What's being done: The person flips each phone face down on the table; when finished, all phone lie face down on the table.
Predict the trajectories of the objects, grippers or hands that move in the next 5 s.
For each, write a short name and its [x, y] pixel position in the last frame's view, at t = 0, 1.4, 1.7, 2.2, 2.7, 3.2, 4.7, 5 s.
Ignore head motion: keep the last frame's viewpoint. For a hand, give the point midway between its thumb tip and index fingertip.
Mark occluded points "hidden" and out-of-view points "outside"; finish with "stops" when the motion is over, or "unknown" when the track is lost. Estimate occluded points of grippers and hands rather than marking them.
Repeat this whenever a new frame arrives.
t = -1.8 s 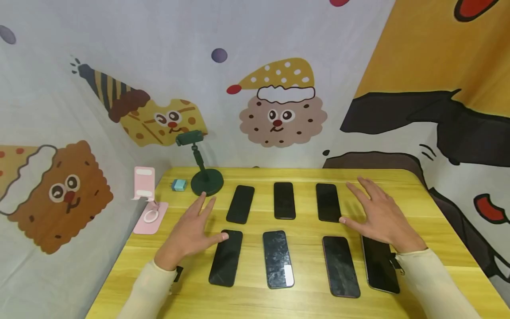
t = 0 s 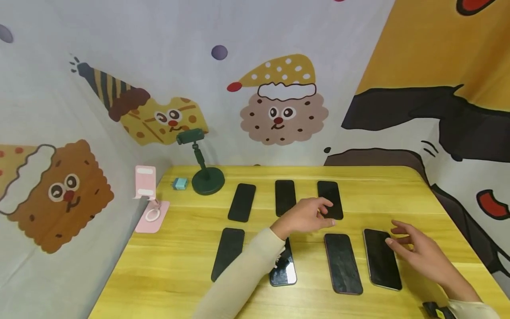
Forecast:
white phone: [382, 259] [386, 254] [388, 251] [396, 247] [399, 246] [395, 248] [395, 250] [396, 253]
left hand: [338, 215] [379, 240] [382, 239] [386, 239] [399, 241] [406, 246] [389, 246] [386, 250]
right hand: [392, 231] [400, 245] [399, 242] [406, 240] [407, 238] [400, 239] [404, 243] [405, 246]

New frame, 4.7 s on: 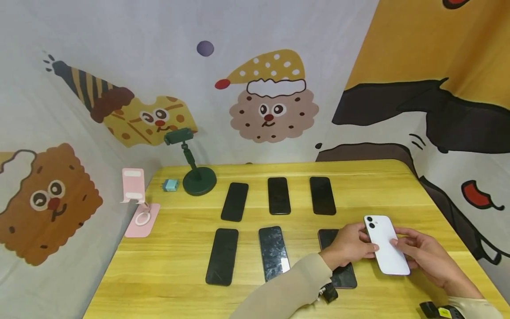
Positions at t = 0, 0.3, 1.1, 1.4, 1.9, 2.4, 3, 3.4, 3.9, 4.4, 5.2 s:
white phone: [386, 245] [388, 247] [387, 252] [388, 255] [387, 255] [386, 244] stops
pink phone: [339, 267] [339, 267] [339, 267] [339, 267] [339, 267] [339, 267] [339, 267] [338, 259] [338, 255] [340, 255] [343, 250]
left hand: [380, 240] [378, 243] [379, 249] [376, 253] [377, 253] [354, 243] [326, 246] [329, 250] [328, 246] [329, 247] [331, 240]
right hand: [395, 236] [396, 239] [396, 245] [397, 244] [396, 237] [375, 230] [349, 242] [345, 245] [350, 244] stops

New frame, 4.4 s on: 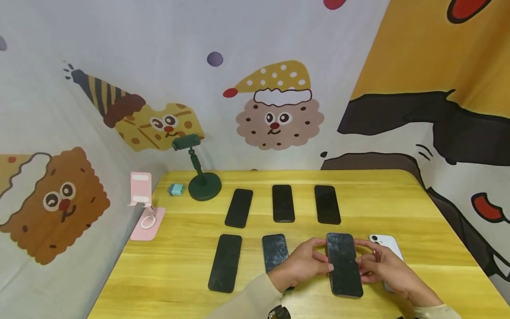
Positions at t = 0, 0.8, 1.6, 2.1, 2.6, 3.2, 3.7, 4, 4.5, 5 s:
pink phone: [344, 264] [348, 259] [348, 254] [346, 252] [344, 257] [343, 260] [341, 260] [341, 262] [341, 261] [340, 256]
left hand: [334, 256] [336, 249] [353, 247] [348, 246] [336, 250] [334, 255] [335, 253] [334, 252] [334, 252] [322, 247]
right hand: [356, 252] [357, 251] [350, 247] [350, 246] [350, 252] [352, 253] [352, 254] [351, 255] [353, 255] [343, 240]

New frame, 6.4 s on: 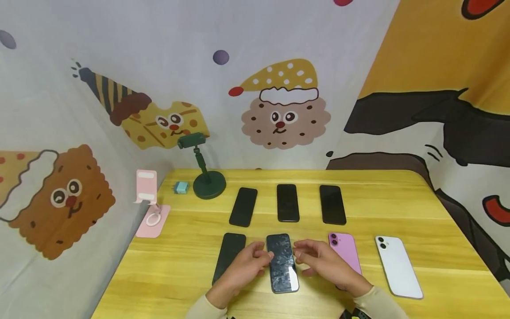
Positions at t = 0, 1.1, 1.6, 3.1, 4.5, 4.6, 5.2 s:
light blue phone: [282, 263] [288, 260] [298, 255] [294, 255] [294, 257] stops
left hand: [270, 249] [277, 251] [284, 248] [293, 248] [286, 247] stops
right hand: [296, 249] [294, 249] [301, 246] [298, 246] [304, 251] stops

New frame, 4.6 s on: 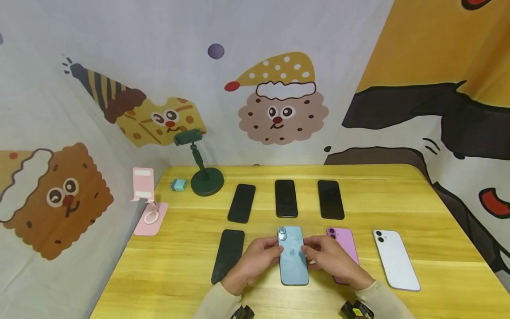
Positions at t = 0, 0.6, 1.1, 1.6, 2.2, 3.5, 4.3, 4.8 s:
black phone: [228, 255] [228, 255] [228, 255] [228, 255] [228, 255] [230, 255] [238, 246] [239, 244]
left hand: [285, 244] [284, 244] [270, 247] [236, 237] [218, 238] [222, 244] [237, 234] [238, 232]
right hand: [303, 247] [305, 246] [296, 242] [263, 237] [244, 246] [240, 247] [240, 238] [237, 232]

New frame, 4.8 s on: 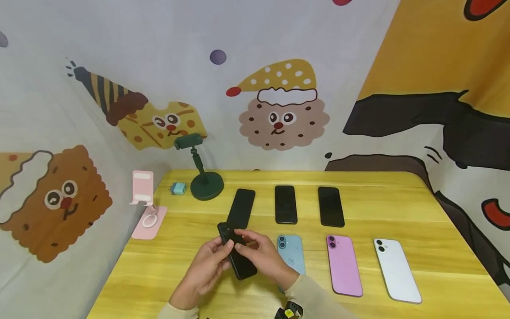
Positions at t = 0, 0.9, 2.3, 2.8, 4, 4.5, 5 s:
black phone: [237, 252] [234, 259] [236, 266] stops
left hand: [236, 238] [226, 249] [228, 256] [229, 253] [232, 207] [233, 203] [236, 207]
right hand: [235, 238] [242, 248] [247, 253] [247, 250] [251, 204] [255, 200] [255, 201]

